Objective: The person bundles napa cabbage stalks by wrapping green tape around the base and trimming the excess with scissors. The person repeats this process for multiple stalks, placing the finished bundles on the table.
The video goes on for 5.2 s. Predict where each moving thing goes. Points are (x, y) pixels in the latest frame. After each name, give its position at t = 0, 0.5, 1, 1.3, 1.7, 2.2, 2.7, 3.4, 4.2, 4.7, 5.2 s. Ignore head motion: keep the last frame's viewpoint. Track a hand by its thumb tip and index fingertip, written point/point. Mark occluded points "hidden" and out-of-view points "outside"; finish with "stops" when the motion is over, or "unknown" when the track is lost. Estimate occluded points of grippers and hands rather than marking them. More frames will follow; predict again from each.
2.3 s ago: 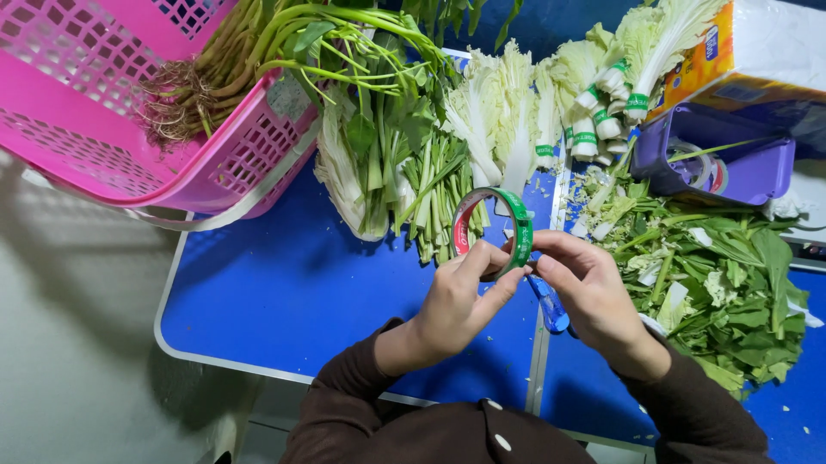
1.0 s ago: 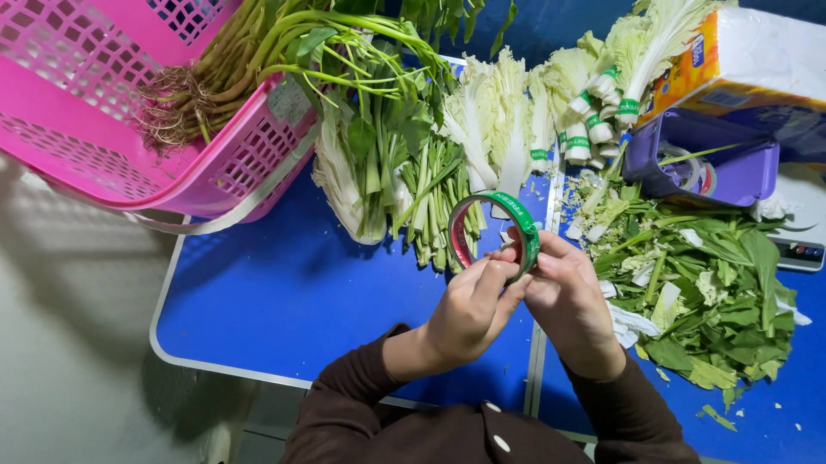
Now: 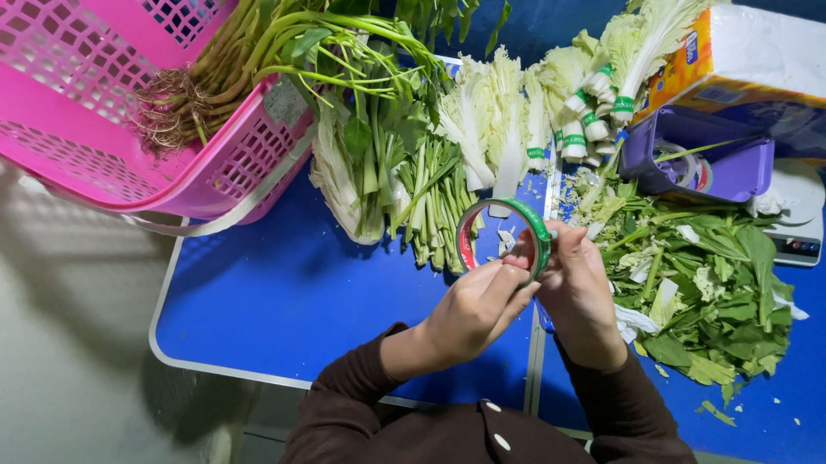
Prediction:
green tape roll: (503, 242) (478, 231) (484, 235) (482, 236) (480, 237) (484, 236) (481, 239) (488, 242) (528, 239) (516, 233) (529, 244)
left hand: (537, 281)/(530, 281) (514, 269)/(506, 272) (516, 275)/(507, 278) (518, 279)/(510, 280) (513, 281)/(508, 280) (517, 279)/(511, 276) (518, 281)/(512, 281) (523, 283)/(515, 286) (511, 290)/(522, 291) (521, 288)/(515, 281) (526, 298)/(524, 288)
right hand: (582, 229)/(520, 238) (526, 257)/(528, 247) (522, 259)/(538, 247) (518, 258)/(533, 247) (521, 261)/(535, 242) (522, 261)/(553, 227) (539, 242)/(534, 247) (560, 221)/(557, 227) (563, 301)/(574, 295) (536, 272)/(551, 273) (572, 287)/(586, 289)

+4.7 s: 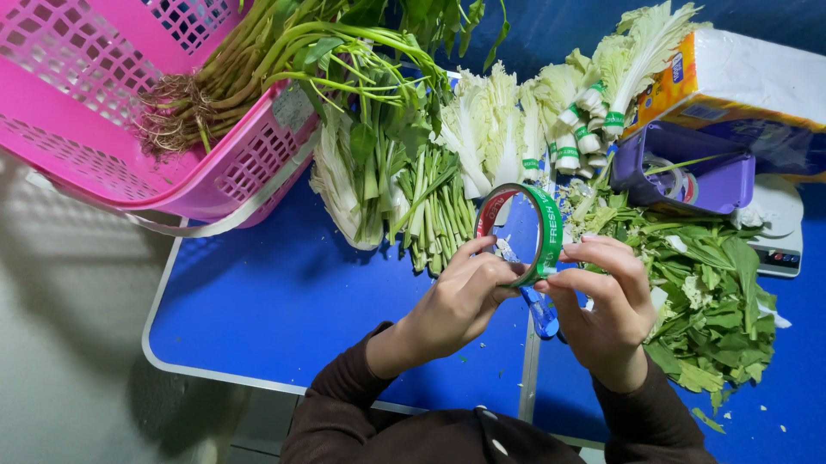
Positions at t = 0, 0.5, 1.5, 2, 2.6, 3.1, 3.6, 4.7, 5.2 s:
green tape roll: (519, 236) (532, 246) (533, 247) (534, 248) (538, 254) (529, 260) (541, 267) (511, 313) (484, 316)
left hand: (524, 288)/(518, 281) (528, 298)/(527, 288) (533, 300)/(533, 290) (531, 300)/(528, 290) (527, 306)/(529, 296) (491, 298)/(513, 303) (520, 303)/(513, 300) (509, 311)/(522, 293) (489, 306)/(500, 289)
right hand: (538, 272)/(552, 273) (574, 286)/(587, 288) (555, 289)/(565, 284) (560, 292)/(574, 287) (608, 279)/(619, 274) (630, 244)/(637, 245) (665, 215)/(661, 225) (551, 263)/(555, 270) (631, 241)/(632, 242)

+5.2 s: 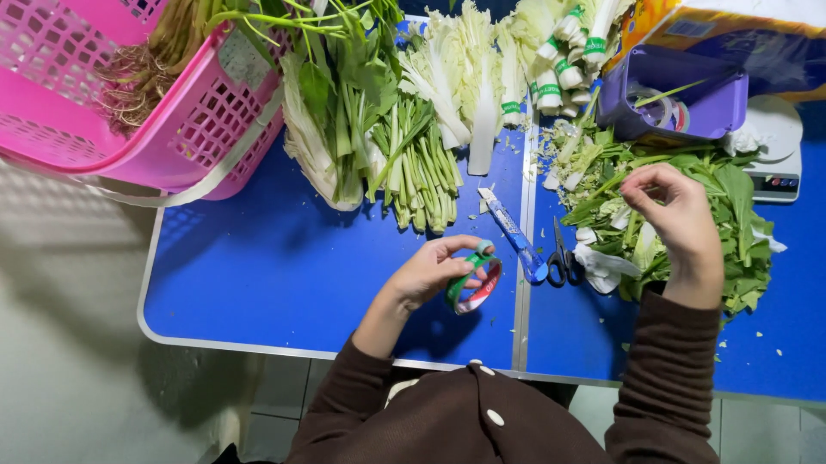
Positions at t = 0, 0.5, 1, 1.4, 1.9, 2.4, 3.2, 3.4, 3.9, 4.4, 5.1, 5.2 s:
green tape roll: (474, 280) (474, 257) (476, 242) (478, 234) (474, 205) (484, 204) (483, 220) (482, 235) (521, 230) (523, 246) stops
small strip of green tape: (632, 189) (582, 203) (541, 213) (541, 213) (541, 213) (541, 213) (541, 213) (541, 213) hidden hidden hidden hidden
bunch of napa cabbage leaves: (484, 110) (484, 110) (484, 110) (484, 110) (484, 110) (484, 110) (484, 110) (484, 110) (484, 110) (480, 121) (511, 163) (474, 138)
left hand: (477, 268)/(489, 251) (466, 256)/(476, 228) (471, 255)/(482, 222) (483, 263)/(493, 226) (479, 264)/(488, 245) (482, 265)/(518, 279) (479, 264)/(470, 237) (478, 269)/(467, 220) (449, 228)/(436, 200) (439, 223)/(439, 210) (494, 154)/(513, 126) (459, 148)/(472, 119)
right hand: (622, 189)/(624, 190) (545, 209)/(561, 210) (526, 236)/(545, 220) (506, 248)/(507, 225) (516, 246)/(529, 225) (489, 271)/(502, 272) (517, 237)/(527, 197) (512, 248)/(502, 217) (500, 262)/(502, 235) (479, 169)/(494, 165) (565, 153)/(567, 123) (522, 153)/(527, 130)

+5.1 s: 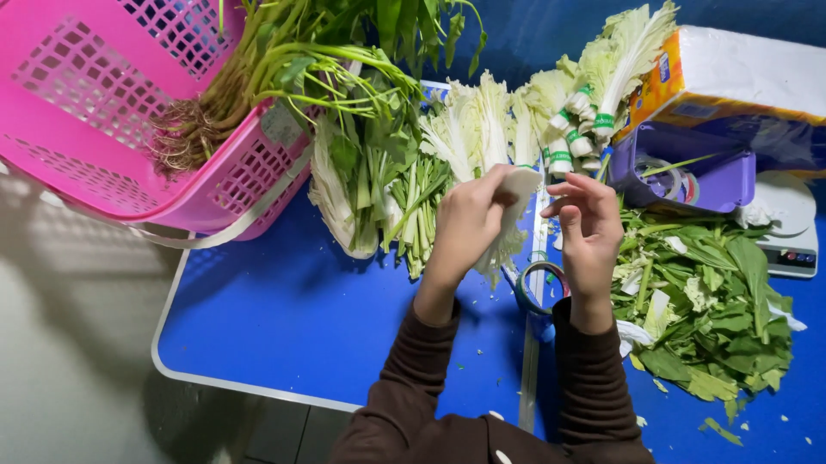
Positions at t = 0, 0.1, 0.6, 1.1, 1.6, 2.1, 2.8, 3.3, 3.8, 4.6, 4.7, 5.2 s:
bunch of napa cabbage leaves: (512, 206) (481, 184) (419, 190) (509, 238) (500, 194) (548, 221) (395, 195) (353, 204) (406, 208) (520, 221) (512, 222) (520, 217)
napa cabbage leaf: (454, 148) (454, 148) (442, 163) (536, 208) (555, 240) (564, 198) hidden hidden hidden hidden hidden hidden
napa cabbage leaf: hidden hidden hidden (440, 161) (440, 161) (440, 161) (440, 161) (440, 161) (486, 190) (533, 266) (531, 264) hidden
left hand: (501, 198)/(518, 174) (470, 191)/(483, 167) (418, 197)/(429, 182) (516, 245)/(516, 240) (500, 204)/(500, 209) (538, 229)/(546, 225) (412, 195)/(394, 181) (370, 204)/(350, 191) (415, 215)/(413, 191) (513, 240)/(525, 222) (511, 242)/(524, 222) (520, 255)/(540, 216)
right hand: (565, 201)/(567, 174) (528, 198)/(532, 178) (474, 195)/(477, 177) (548, 217)/(578, 207) (554, 249)/(568, 233) (550, 235)/(570, 236) (518, 220)/(524, 217) (462, 243)/(442, 222) (499, 209)/(503, 197) (531, 261)/(544, 254) (529, 258)/(547, 252) (543, 253)/(563, 251)

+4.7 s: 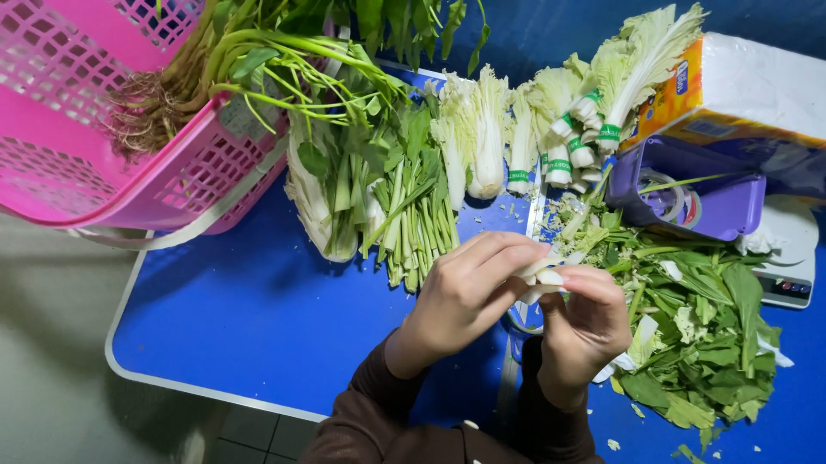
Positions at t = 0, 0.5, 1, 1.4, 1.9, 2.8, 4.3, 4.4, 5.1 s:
bunch of napa cabbage leaves: (541, 275) (558, 278) (543, 280) (507, 319) (472, 337) (470, 343) (425, 271) (421, 264) (412, 253)
napa cabbage leaf: (452, 155) (452, 155) (452, 155) (452, 155) (452, 155) (561, 171) (432, 253) (428, 246) (415, 236)
left hand: (526, 275)/(544, 256) (535, 290)/(563, 250) (518, 283)/(554, 258) (547, 329)/(570, 325) (554, 396)/(566, 387) (550, 376)/(555, 367) (424, 276)/(428, 258) (416, 269)/(422, 248) (405, 251)/(413, 245)
right hand: (544, 292)/(564, 285) (561, 290)/(583, 287) (566, 287)/(571, 289) (530, 230)/(526, 223) (482, 222)/(467, 183) (580, 203)/(579, 164) (465, 231)/(477, 202) (432, 236)/(454, 198) (453, 192)/(463, 172)

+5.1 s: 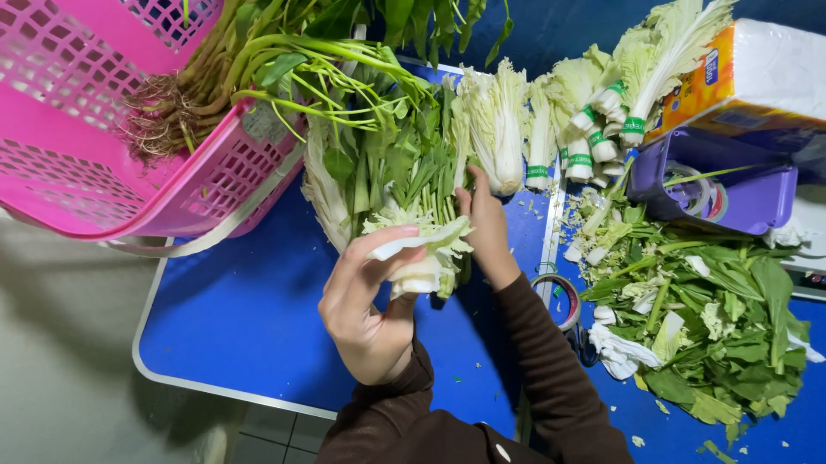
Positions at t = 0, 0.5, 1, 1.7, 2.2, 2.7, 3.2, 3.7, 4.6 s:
bunch of napa cabbage leaves: (418, 258) (421, 264) (425, 264) (409, 257) (404, 260) (402, 263) (402, 264) (422, 260) (503, 273)
napa cabbage leaf: (421, 240) (424, 244) (430, 246) (406, 239) (404, 240) (402, 241) (405, 243) (422, 238) hidden
napa cabbage leaf: (461, 142) (450, 129) (445, 125) (450, 116) (455, 131) (464, 131) (583, 127) (497, 227) (571, 290)
left hand: (410, 256)/(418, 249) (419, 260)/(424, 249) (425, 264)/(433, 250) (402, 269)/(402, 248) (396, 260)/(404, 250) (393, 263)/(397, 252) (394, 262)/(401, 255) (416, 251)/(424, 243) (518, 278)/(516, 254)
right hand: (459, 189)/(469, 167) (456, 177)/(455, 161) (441, 176)/(443, 162) (426, 162)/(436, 139) (466, 143)/(471, 130) (452, 151)/(468, 161) (576, 145)/(596, 149) (520, 232)/(528, 213) (578, 281)/(586, 278)

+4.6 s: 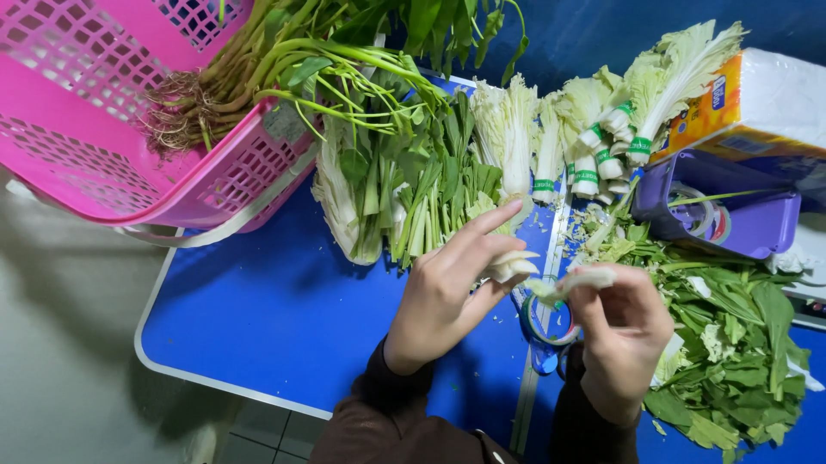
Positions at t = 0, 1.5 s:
bunch of napa cabbage leaves: (508, 267) (543, 288)
napa cabbage leaf: (574, 281) (554, 293)
left hand: (522, 273)/(522, 249) (546, 313)/(552, 256)
right hand: (579, 280)/(587, 279) (558, 290)/(567, 289)

